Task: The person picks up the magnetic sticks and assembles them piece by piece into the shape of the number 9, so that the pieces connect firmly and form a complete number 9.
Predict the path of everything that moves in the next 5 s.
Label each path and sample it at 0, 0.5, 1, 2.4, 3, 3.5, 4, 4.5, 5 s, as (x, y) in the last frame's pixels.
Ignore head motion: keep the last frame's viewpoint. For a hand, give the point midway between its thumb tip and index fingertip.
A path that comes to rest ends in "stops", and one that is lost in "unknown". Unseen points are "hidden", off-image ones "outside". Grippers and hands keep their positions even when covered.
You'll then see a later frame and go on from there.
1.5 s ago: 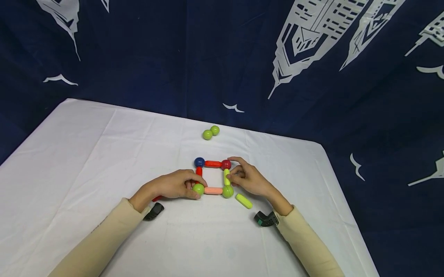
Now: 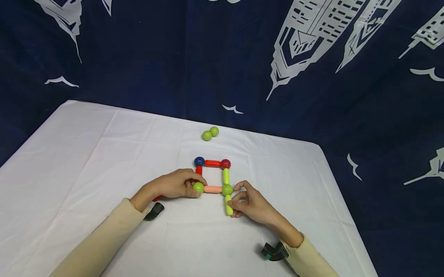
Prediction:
green magnetic ball: (214, 132) (214, 132) (214, 132) (232, 148) (235, 217) (231, 225) (229, 221) (226, 218) (225, 215)
left hand: (207, 193) (207, 193) (206, 192) (206, 192) (206, 192) (206, 192) (207, 191) (203, 184) (169, 194)
right hand: (236, 198) (239, 174) (225, 135) (234, 147) (237, 218) (229, 228) (229, 222) (226, 218) (225, 215)

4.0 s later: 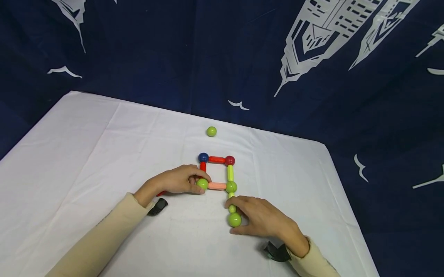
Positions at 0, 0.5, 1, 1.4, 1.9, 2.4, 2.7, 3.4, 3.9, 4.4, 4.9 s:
green magnetic ball: (234, 220) (232, 217) (230, 214) stops
red magnetic stick: (162, 193) (162, 193) (165, 188) (189, 203) (212, 206) stops
left hand: (212, 189) (208, 181) (173, 190) (194, 204) (217, 210) (216, 212) (216, 210) (217, 202) (213, 137) (216, 130) (216, 134)
right hand: (234, 221) (231, 216) (230, 213) stops

